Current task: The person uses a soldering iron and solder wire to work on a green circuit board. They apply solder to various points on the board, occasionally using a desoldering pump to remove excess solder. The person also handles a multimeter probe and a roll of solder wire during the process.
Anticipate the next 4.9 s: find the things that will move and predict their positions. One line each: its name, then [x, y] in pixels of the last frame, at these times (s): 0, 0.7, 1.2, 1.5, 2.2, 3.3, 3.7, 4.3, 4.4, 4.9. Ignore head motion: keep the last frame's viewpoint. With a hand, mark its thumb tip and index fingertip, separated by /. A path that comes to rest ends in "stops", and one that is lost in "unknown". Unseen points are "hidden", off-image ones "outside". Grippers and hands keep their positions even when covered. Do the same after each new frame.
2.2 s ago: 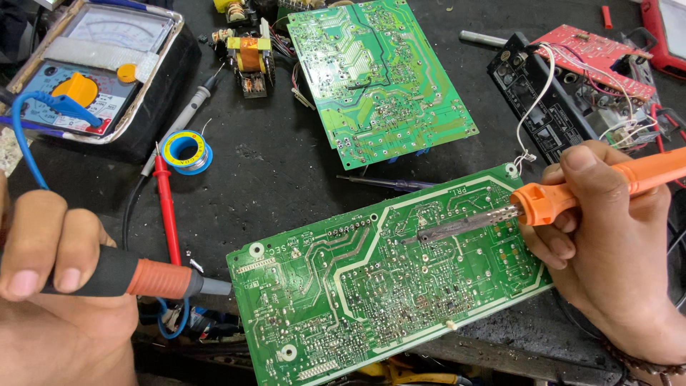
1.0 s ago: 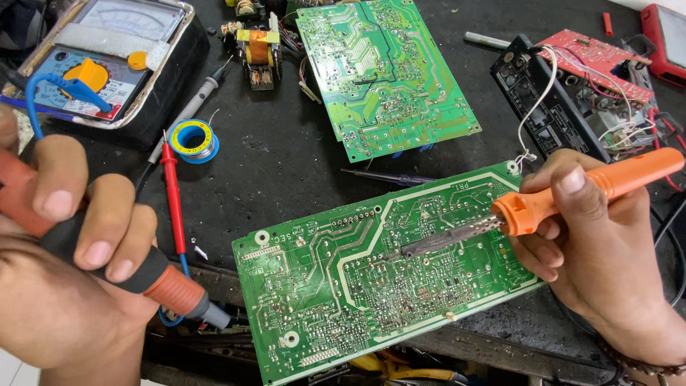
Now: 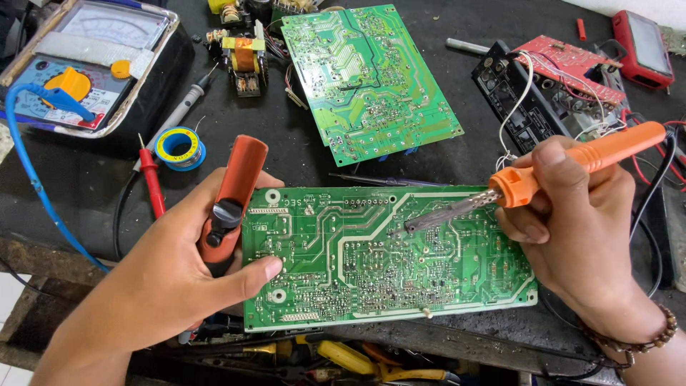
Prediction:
orange soldering iron: [531, 182] [521, 192] [510, 178] [510, 179] [507, 177] [503, 168] stops
red and black desoldering pump: [222, 227] [226, 233] [228, 236] [229, 237] [229, 237] [227, 228] [208, 207] [231, 199] stops
left hand: [277, 260]/[282, 187] [280, 260]/[284, 189] [292, 290]/[285, 179] [295, 288]/[289, 183] [294, 289]/[287, 181] [294, 266]/[278, 166] [205, 210]/[195, 127] [263, 207]/[236, 136] [263, 208]/[236, 137] [265, 208]/[243, 139]
right hand: [545, 144]/[520, 182] [532, 157]/[519, 186] [519, 144]/[505, 175] [517, 144]/[510, 174] [508, 141]/[519, 180] [499, 146]/[506, 167] [496, 136]/[521, 178] [500, 132]/[521, 176] [502, 133]/[522, 174] [501, 135]/[514, 173]

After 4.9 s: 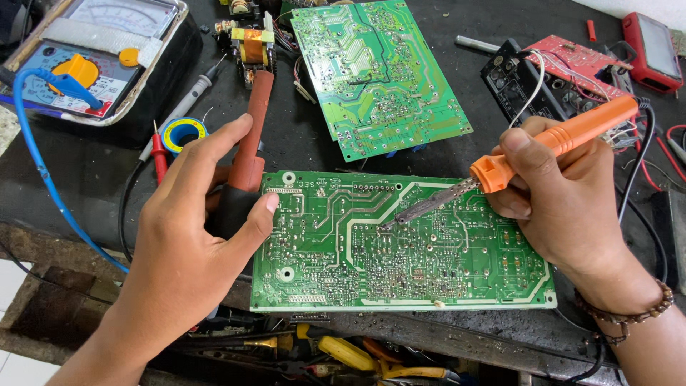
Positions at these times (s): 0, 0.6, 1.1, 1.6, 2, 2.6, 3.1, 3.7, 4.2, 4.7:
orange soldering iron: [508, 166] [509, 166] [510, 166] [517, 177] [519, 184] [519, 182] [517, 179] [519, 180] [519, 183] [531, 183]
red and black desoldering pump: [242, 188] [243, 185] [243, 185] [243, 185] [245, 185] [244, 184] [128, 153] [75, 172] [60, 274] [324, 278]
left hand: [271, 199]/[250, 129] [271, 200]/[250, 126] [271, 201]/[251, 128] [272, 200]/[252, 126] [272, 200]/[251, 127] [271, 199]/[251, 127] [125, 179]/[57, 64] [19, 180]/[15, 97] outside/[31, 253] [352, 290]/[313, 218]
right hand: [510, 132]/[522, 170] [511, 131]/[524, 173] [511, 133]/[527, 175] [501, 146]/[543, 180] [508, 151]/[544, 182] [509, 151]/[540, 183] [507, 150]/[539, 183] [510, 147]/[541, 181] [507, 151]/[542, 186] [515, 151]/[547, 189]

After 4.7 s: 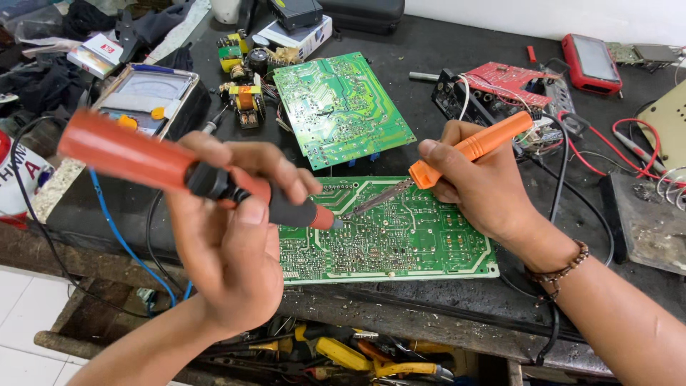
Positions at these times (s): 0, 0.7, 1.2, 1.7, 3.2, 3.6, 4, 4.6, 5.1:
orange soldering iron: [439, 166] [437, 167] [439, 167] [437, 168] [444, 147] [450, 157] [460, 150] [492, 134] [518, 151]
red and black desoldering pump: [238, 189] [237, 265] [233, 250] [233, 247] [127, 172] [118, 194] [53, 171] [47, 192] outside
left hand: [253, 195]/[230, 158] [267, 274]/[235, 266] [261, 258]/[228, 248] [263, 249]/[229, 243] [57, 155]/[99, 199] [84, 158]/[88, 166] [10, 155]/[19, 127] outside/[12, 171] outside
right hand: [423, 144]/[452, 169] [423, 145]/[455, 168] [425, 144]/[457, 169] [423, 145]/[455, 171] [454, 126]/[438, 143] [449, 124]/[440, 156] [461, 115]/[456, 151] [503, 110]/[497, 127] [527, 248]/[487, 218]

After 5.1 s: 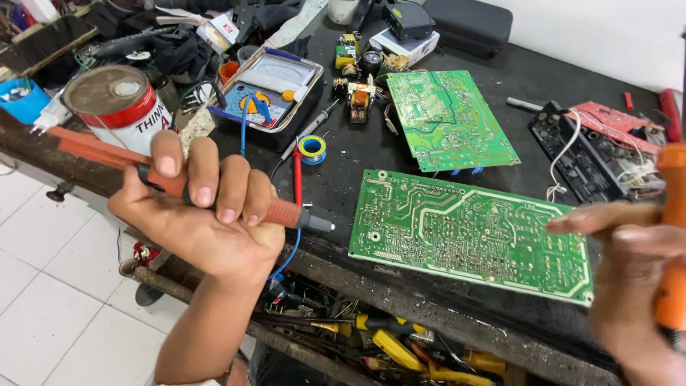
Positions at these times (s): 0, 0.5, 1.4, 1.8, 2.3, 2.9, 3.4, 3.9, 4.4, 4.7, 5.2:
orange soldering iron: [673, 182] [502, 320] [490, 318] [492, 322] [491, 308] [598, 285] [556, 128] [560, 178] [543, 177] [541, 178] [536, 176]
red and black desoldering pump: [184, 187] [289, 289] [291, 313] [301, 319] [305, 373] [281, 260] [326, 173] [359, 227] stops
left hand: [140, 169]/[177, 178] [233, 265]/[264, 284] [237, 294]/[272, 316] [248, 304]/[286, 322] [254, 379]/[299, 385] [235, 223]/[293, 249] [360, 175]/[336, 184] [388, 224]/[377, 214] [391, 220]/[377, 211] [382, 220]/[374, 213] [392, 221]/[376, 214]
right hand: [664, 273]/[627, 239] [428, 384]/outside [432, 383]/[429, 356] [438, 370]/[442, 363] [448, 369]/[457, 368] [632, 370]/[602, 266] [562, 113]/[572, 128] [558, 150]/[566, 176] [543, 151]/[571, 174] [540, 151]/[567, 175] [534, 141]/[556, 179]

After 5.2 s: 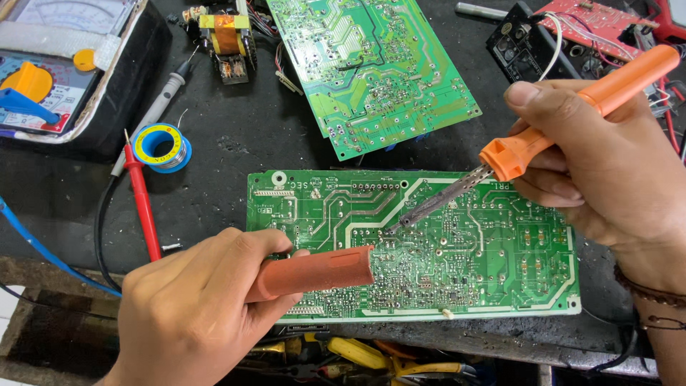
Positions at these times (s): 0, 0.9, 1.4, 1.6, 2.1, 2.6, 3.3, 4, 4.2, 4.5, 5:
red and black desoldering pump: [253, 283] [248, 283] [152, 285] [102, 201] [127, 187] [269, 312] [294, 271] [298, 265] [302, 266] [99, 309] [142, 173]
blue spool of solder wire: [162, 148] [162, 148] [162, 148] [162, 148] [169, 146] [348, 289] [358, 258] [361, 250] [364, 248] [233, 220] [190, 155]
left hand: [304, 262]/[279, 252] [294, 261]/[276, 253] [233, 226]/[206, 247] [158, 189]/[115, 168] [152, 179]/[137, 159] [350, 293]/[307, 315] [359, 257]/[324, 274] [361, 252]/[327, 269] [363, 252]/[331, 270] [201, 234]/[200, 230] [172, 158]/[160, 154]
right hand: [516, 89]/[553, 154] [551, 66]/[543, 154] [543, 69]/[535, 139] [540, 75]/[534, 141] [541, 80]/[539, 147] [540, 82]/[535, 147] [543, 89]/[561, 162] [545, 85]/[542, 158] [544, 82]/[542, 147] [547, 78]/[528, 145] [552, 70]/[532, 147]

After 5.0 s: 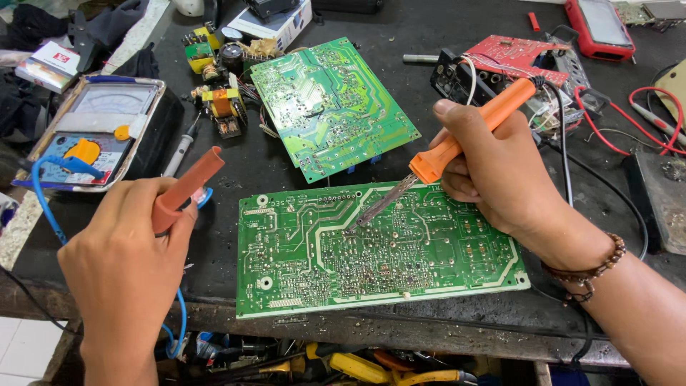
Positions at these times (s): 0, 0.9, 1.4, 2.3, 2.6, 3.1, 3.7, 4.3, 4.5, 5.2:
orange soldering iron: [441, 157] [444, 160] [441, 161] [444, 162] [445, 162] [442, 162] [442, 162] [441, 162] [442, 162] [466, 136]
red and black desoldering pump: [163, 212] [202, 206] [225, 336] [252, 265] [227, 295] [236, 291] [246, 288] [250, 284] [251, 283] [295, 151]
blue spool of solder wire: [199, 197] [197, 207] [195, 216] stops
left hand: [185, 200]/[176, 197] [183, 231]/[180, 118] [267, 349]/[243, 306] [272, 287]/[259, 247] [241, 326]/[231, 284] [253, 319]/[249, 278] [261, 316]/[262, 275] [265, 311]/[260, 268] [266, 313]/[265, 267] [300, 158]/[313, 105]
right hand: [442, 102]/[443, 157] [442, 113]/[467, 154] [443, 112]/[442, 164] [439, 108]/[467, 163] [439, 107]/[469, 160] [438, 107]/[463, 163] [438, 107]/[461, 162] [436, 107]/[457, 164] [437, 107]/[461, 164] [479, 88]/[485, 135]

